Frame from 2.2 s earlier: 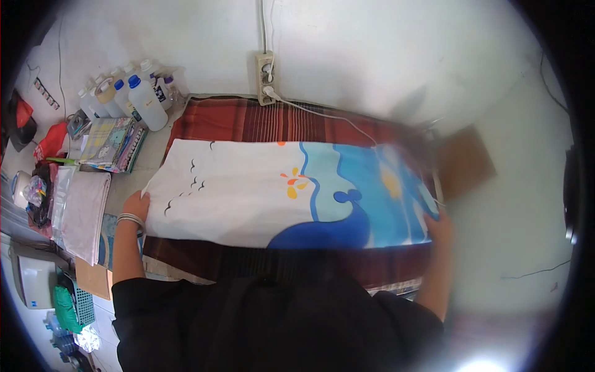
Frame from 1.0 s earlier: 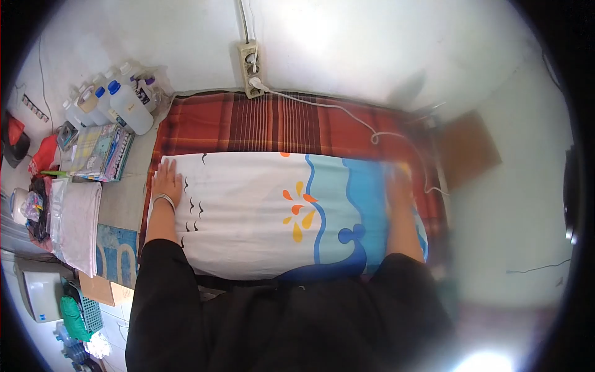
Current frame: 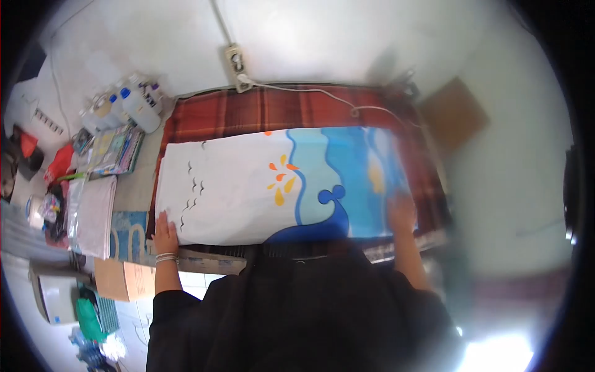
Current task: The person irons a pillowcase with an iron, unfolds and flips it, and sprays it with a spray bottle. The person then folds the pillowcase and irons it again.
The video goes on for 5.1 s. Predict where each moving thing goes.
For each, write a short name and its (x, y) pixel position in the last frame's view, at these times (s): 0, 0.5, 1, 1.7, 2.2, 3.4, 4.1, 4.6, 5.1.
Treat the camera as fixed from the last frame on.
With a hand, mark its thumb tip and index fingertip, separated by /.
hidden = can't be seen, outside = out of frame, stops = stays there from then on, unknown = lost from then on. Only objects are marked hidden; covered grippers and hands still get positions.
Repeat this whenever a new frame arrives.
white spray bottle with green trigger: hidden (417, 279) (419, 273) (444, 274) (458, 272) (233, 166) (217, 239) (327, 279) (404, 286)
left hand: (172, 224)/(165, 212) (156, 228)/(155, 228) (156, 232)/(153, 227) (164, 256)/(158, 250) (152, 267)/(147, 263) (153, 237)/(151, 235) (150, 240)/(153, 240) (146, 231)/(145, 222) (191, 225)/(188, 209)
right hand: (386, 202)/(394, 189) (415, 296)/(426, 290) (407, 280)/(416, 274) (460, 261)/(468, 253) (462, 248)/(460, 241) (200, 150)/(202, 146) (191, 231)/(189, 223) (302, 242)/(303, 227) (407, 251)/(412, 239)

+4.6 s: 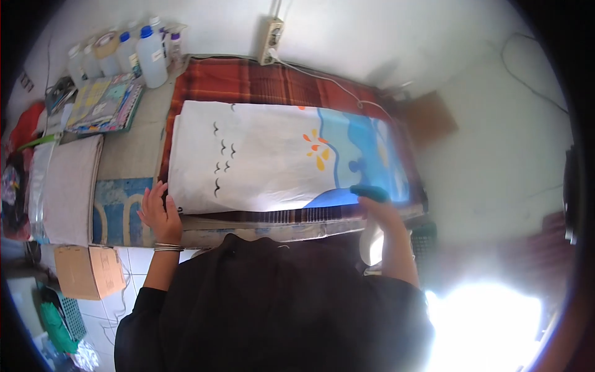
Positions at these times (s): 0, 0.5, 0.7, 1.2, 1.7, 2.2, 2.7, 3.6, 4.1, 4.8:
gray and silver electric iron: (395, 100) (395, 100) (395, 100) (395, 100) (395, 100) (395, 97) (245, 188) (191, 180) (209, 161) (194, 149)
white spray bottle with green trigger: (374, 230) (413, 239) (434, 216) (434, 182) stops
left hand: (169, 199)/(166, 187) (228, 190)/(223, 172) (237, 184)/(231, 168) (276, 185)/(268, 165) (245, 188)/(229, 174) (168, 202)/(165, 205) (169, 207)/(169, 213) (122, 222)/(119, 220) (126, 218)/(125, 219) (156, 212)/(158, 217)
right hand: (361, 199)/(357, 188) (416, 210)/(417, 203) (448, 197)/(450, 190) (435, 184)/(442, 186) (402, 99)/(401, 98) (394, 86)/(389, 79) (239, 197)/(250, 179) (193, 191)/(182, 177) (210, 170)/(213, 150) (186, 154)/(189, 135)

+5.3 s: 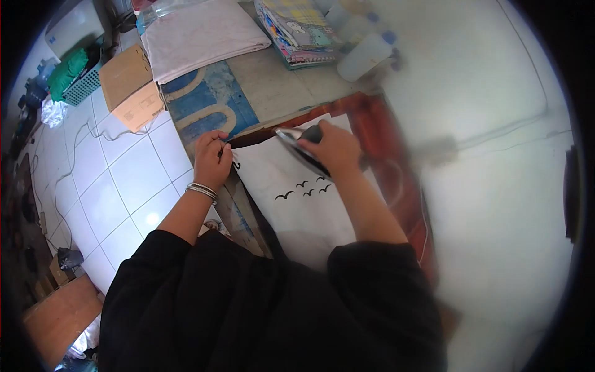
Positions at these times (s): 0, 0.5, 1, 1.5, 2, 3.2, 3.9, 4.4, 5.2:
gray and silver electric iron: (309, 151) (340, 168) (358, 149) (333, 225) (310, 242) (333, 278) (339, 253) (361, 251) (387, 224)
left hand: (227, 147)/(224, 150) (226, 148)/(222, 151) (228, 149)/(225, 153) (231, 149)/(227, 153) (247, 160)/(238, 157) (291, 180)/(300, 163) (294, 198)/(308, 173) (296, 197)/(305, 170) unknown
right hand: (304, 145)/(320, 134) (340, 148)/(356, 144) (357, 130)/(373, 129) (334, 215)/(350, 209) (310, 236)/(327, 243) (331, 283)/(345, 287) (341, 249)/(356, 249) (364, 247)/(376, 246) (392, 219)/(403, 216)

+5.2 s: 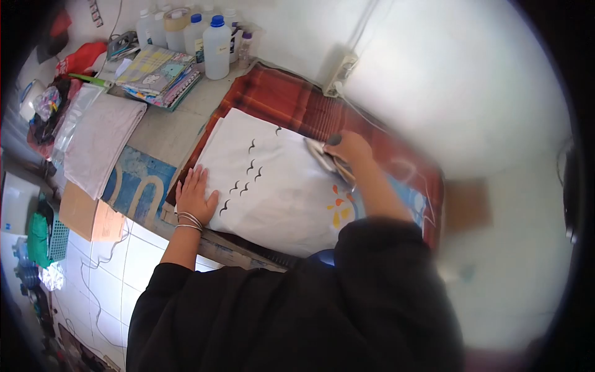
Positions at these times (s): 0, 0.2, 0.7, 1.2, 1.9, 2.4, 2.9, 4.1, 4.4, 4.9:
gray and silver electric iron: (333, 160) (341, 238) (407, 273) (421, 288) (430, 284) (429, 281) (429, 268) (435, 209) (413, 206) (437, 212)
right hand: (330, 153)/(341, 143) (330, 229)/(344, 220) (386, 263)/(397, 257) (395, 272)/(406, 267) (396, 266)/(406, 266) (412, 263)/(420, 260) (419, 247)/(427, 246) (419, 200)/(425, 191) (388, 199)/(396, 190) (429, 199)/(437, 192)

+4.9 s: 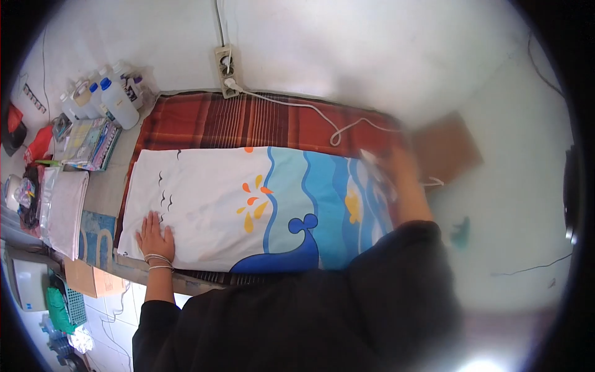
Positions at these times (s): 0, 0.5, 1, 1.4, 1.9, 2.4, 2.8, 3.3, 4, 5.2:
white and blue whale-print pillowcase: (249, 210) (249, 210) (249, 210) (253, 210) (259, 201) (260, 152) (254, 200) stops
gray and silver electric iron: (383, 174) (392, 135) (382, 129) stops
white spray bottle with green trigger: (451, 236) (451, 236) (451, 236) (451, 236) (451, 236) (451, 236) (451, 236) (433, 247) (401, 248) (165, 225)
left hand: (166, 230)/(154, 213) (167, 230)/(155, 213) (163, 189)/(162, 168) (154, 171)/(153, 149) (123, 156)/(120, 147) (84, 192)/(82, 188) (122, 247)/(120, 240) (129, 227)/(122, 223) (119, 227)/(117, 226) (120, 231)/(116, 226)
right hand: (379, 160)/(388, 148) (403, 132)/(408, 129) (381, 146)/(388, 142) (357, 175)/(356, 163) (400, 172)/(400, 155) (416, 222)/(416, 212) (405, 266)/(412, 258) (450, 220)/(448, 217) (395, 220)/(391, 206) (163, 203)/(163, 195)

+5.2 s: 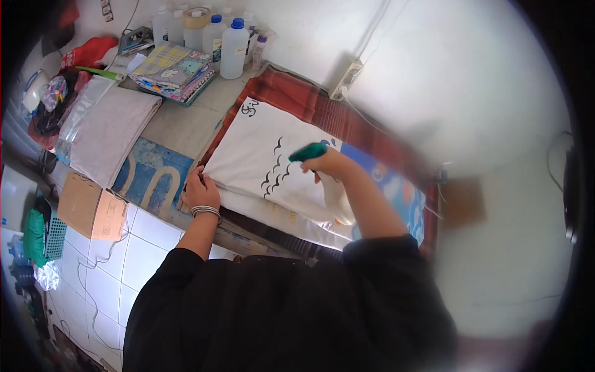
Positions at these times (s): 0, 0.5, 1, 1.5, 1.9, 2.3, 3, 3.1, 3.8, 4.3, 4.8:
gray and silver electric iron: (423, 168) (423, 168) (423, 168) (423, 168) (423, 168) (439, 176) (414, 212) (415, 210) (417, 209) (418, 216) (422, 222)
white spray bottle with green trigger: (333, 188) (411, 266) (455, 264) (471, 253) stops
left hand: (205, 175)/(200, 168) (209, 179)/(202, 167) (313, 205)/(317, 183) (313, 219)/(313, 196) (295, 205)/(291, 182) (286, 201)/(283, 181) (268, 186)/(264, 164) (268, 186)/(265, 163) unknown
right hand: (305, 167)/(300, 160) (398, 242)/(396, 229) (463, 253)/(462, 255) (433, 263)/(434, 263) (436, 177)/(437, 175) (448, 167)/(447, 166) (422, 204)/(427, 206) (424, 200)/(429, 202) (424, 197)/(430, 198) (424, 204)/(430, 206) (428, 209)/(434, 211)

